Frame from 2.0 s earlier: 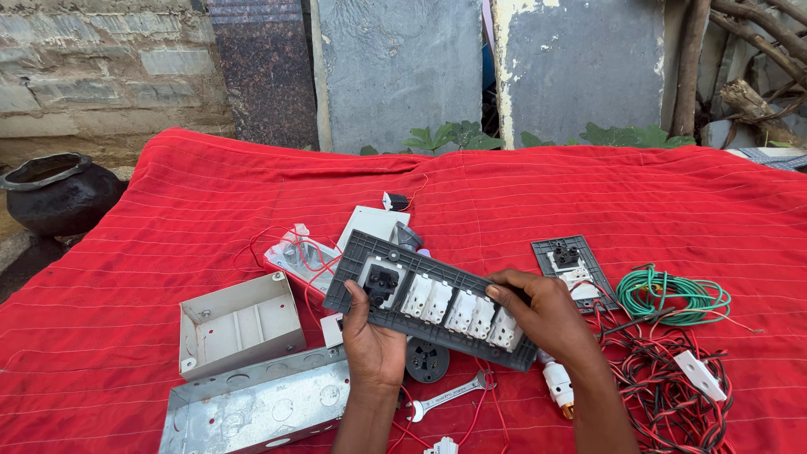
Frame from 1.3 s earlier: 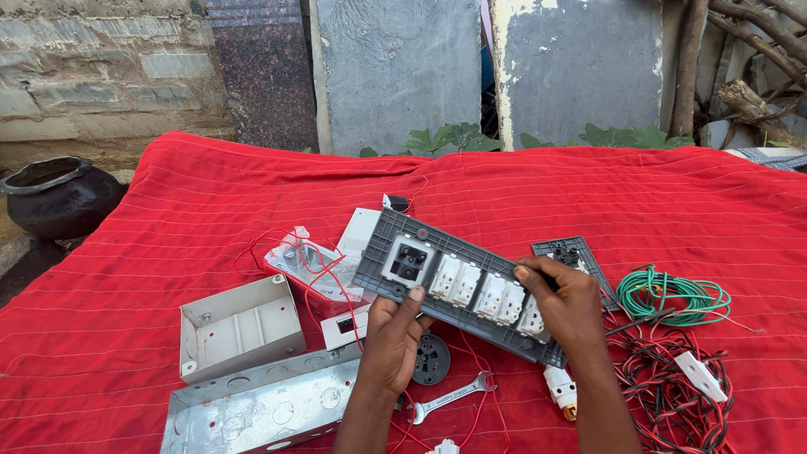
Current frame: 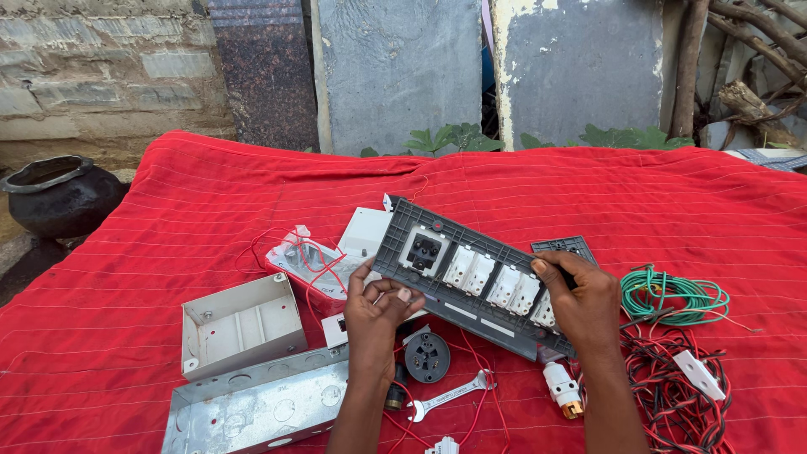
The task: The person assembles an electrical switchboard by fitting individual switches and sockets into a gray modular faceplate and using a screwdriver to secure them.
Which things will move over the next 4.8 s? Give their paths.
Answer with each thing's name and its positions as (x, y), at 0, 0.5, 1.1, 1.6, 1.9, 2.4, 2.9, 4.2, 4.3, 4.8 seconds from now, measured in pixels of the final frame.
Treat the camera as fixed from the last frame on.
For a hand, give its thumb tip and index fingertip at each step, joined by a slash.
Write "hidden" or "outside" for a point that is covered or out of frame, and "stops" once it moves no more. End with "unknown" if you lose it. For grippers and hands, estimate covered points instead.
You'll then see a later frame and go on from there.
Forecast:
long gray switchboard with switches and one socket: (479, 277) (466, 290) (474, 278) (452, 298) (450, 294) (451, 299) (450, 311) (418, 304) (411, 302) (409, 288)
left hand: (407, 294)/(382, 261) (429, 287)/(415, 277) (447, 318)/(437, 287) (427, 292)/(435, 282) (430, 295)/(436, 280) (431, 296)/(438, 282) (427, 293)/(437, 280) (387, 280)/(391, 267) (375, 279)/(375, 265) (377, 281)/(351, 259)
right hand: (536, 263)/(541, 253) (518, 269)/(521, 262) (528, 265)/(532, 254) (504, 283)/(501, 266) (469, 308)/(466, 292) (466, 315)/(469, 304) (465, 316)/(471, 299) (469, 384)/(445, 304) (476, 407)/(438, 309) (486, 352)/(446, 282)

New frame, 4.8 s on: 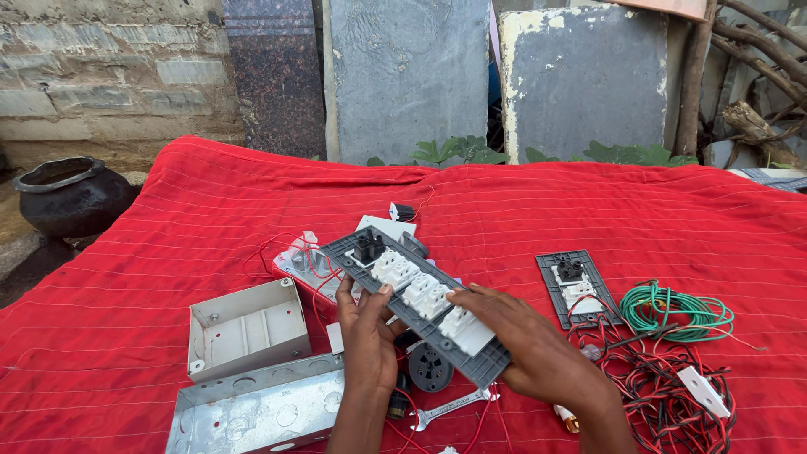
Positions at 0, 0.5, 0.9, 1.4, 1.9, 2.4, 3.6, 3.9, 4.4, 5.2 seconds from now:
long gray switchboard with switches and one socket: (416, 295) (478, 257) (456, 270) (411, 283) (438, 288) (444, 283) (448, 298) (451, 304) (453, 309) (453, 285)
left hand: (385, 288)/(359, 265) (396, 288)/(362, 251) (445, 302)/(439, 280) (389, 288)/(400, 268) (404, 293)/(426, 278) (411, 297)/(429, 274) (417, 299)/(434, 281) (420, 300)/(437, 286) (420, 302)/(439, 292) (417, 301)/(429, 270)
right hand: (491, 361)/(454, 290) (574, 276)/(548, 261) (559, 277)/(532, 268) (467, 365)/(442, 293) (468, 349)/(466, 318) (465, 352)/(472, 327) (469, 329)/(473, 321) (473, 323)/(476, 317) (475, 319)/(477, 313) (474, 343)/(475, 313)

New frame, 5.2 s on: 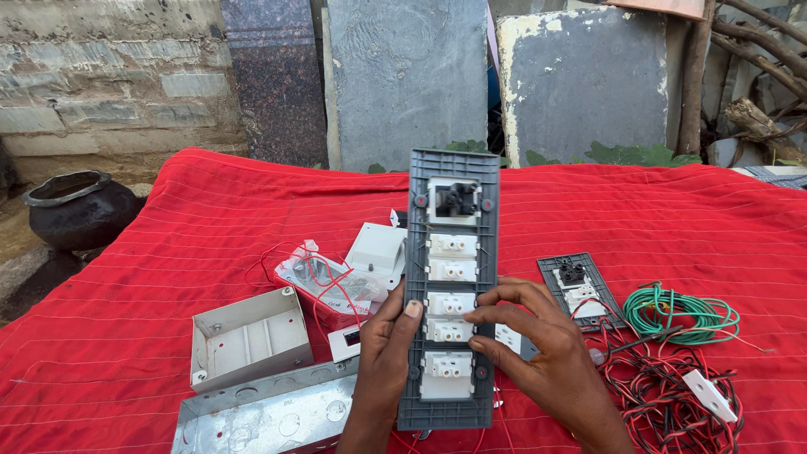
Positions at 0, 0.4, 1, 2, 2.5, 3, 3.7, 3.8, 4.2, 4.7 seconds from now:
long gray switchboard with switches and one socket: (450, 290) (463, 295) (465, 324) (473, 314) (477, 316) (475, 315) (481, 305) (481, 306) (476, 315) (488, 321)
left hand: (415, 306)/(427, 275) (423, 314)/(437, 283) (430, 314)/(452, 303) (438, 322)/(453, 293) (439, 322)/(448, 291) (430, 321)/(438, 293) (434, 324)/(442, 292) (435, 324)/(443, 293) (432, 323)/(442, 295) (450, 329)/(457, 300)
right hand: (472, 348)/(472, 317) (475, 360)/(483, 296) (483, 353)/(479, 294) (500, 340)/(493, 299) (516, 331)/(508, 299) (519, 308)/(560, 244) (511, 309)/(560, 243) (511, 309)/(560, 244) (508, 311)/(555, 244) (515, 301)/(518, 277)

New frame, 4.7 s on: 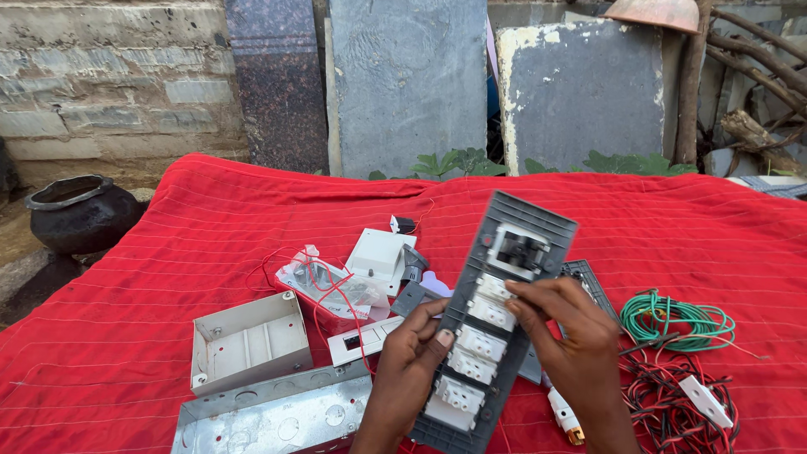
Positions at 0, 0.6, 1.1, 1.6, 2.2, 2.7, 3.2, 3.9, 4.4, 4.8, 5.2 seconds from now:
long gray switchboard with switches and one socket: (489, 325) (507, 344) (494, 341) (463, 329) (473, 326) (477, 325) (441, 302) (468, 291) (475, 280) (470, 280) (466, 284)
left hand: (452, 333)/(459, 304) (485, 361)/(478, 319) (458, 341)/(468, 309) (422, 328)/(439, 298) (433, 332)/(445, 298) (437, 338)/(445, 299) (416, 313)/(412, 277) (392, 294)/(366, 265) (386, 298)/(384, 284) stops
right hand: (517, 306)/(519, 282) (522, 295)/(521, 280) (525, 292)/(522, 273) (535, 296)/(534, 259) (542, 287)/(534, 259) (534, 287)/(536, 263) (484, 336)/(440, 288) (482, 318)/(485, 274) (513, 286)/(506, 269) (515, 280)/(594, 253) (510, 283)/(562, 262)

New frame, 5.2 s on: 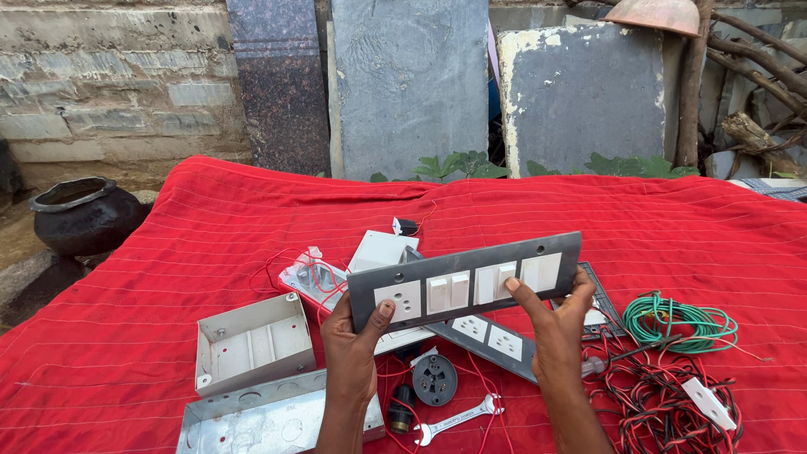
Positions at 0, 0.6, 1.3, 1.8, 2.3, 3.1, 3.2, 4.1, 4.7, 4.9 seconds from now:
long gray switchboard with switches and one socket: (467, 286) (460, 295) (456, 285) (471, 286) (509, 259) (514, 271) (516, 269) (532, 279) stops
gray faceplate with two sockets and an empty slot: (478, 332) (478, 332) (478, 332) (478, 332) (478, 332) (478, 332) (481, 331) (485, 331) (471, 300) (478, 306)
left hand: (389, 306)/(381, 285) (390, 305)/(383, 286) (375, 301)/(369, 287) (386, 299)/(381, 283) (414, 310)/(397, 289) (419, 315)/(404, 293) (418, 315)/(407, 295) (416, 308)/(405, 288) (457, 325)/(461, 309) (457, 324)/(463, 314)
right hand: (511, 285)/(562, 264) (506, 285)/(549, 279) (517, 287)/(547, 261) (560, 279)/(560, 269) (576, 283)/(578, 280) (552, 304)/(560, 291) (544, 303)/(559, 291) (497, 327)/(490, 314) (505, 312)/(495, 306) (503, 315)/(492, 292)

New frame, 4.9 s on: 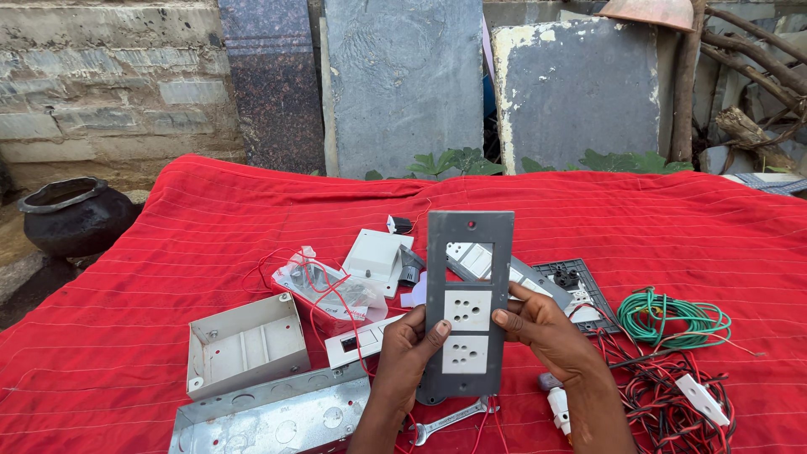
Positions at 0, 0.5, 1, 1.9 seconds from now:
gray faceplate with two sockets and an empty slot: (467, 305) (467, 305) (470, 300) (508, 300)
left hand: (449, 323)/(456, 312) (444, 319)/(451, 311) (438, 322)/(443, 308) (432, 407)/(439, 359)
right hand: (495, 313)/(485, 290) (491, 318)/(478, 297) (495, 305)/(482, 288) (525, 305)/(531, 289)

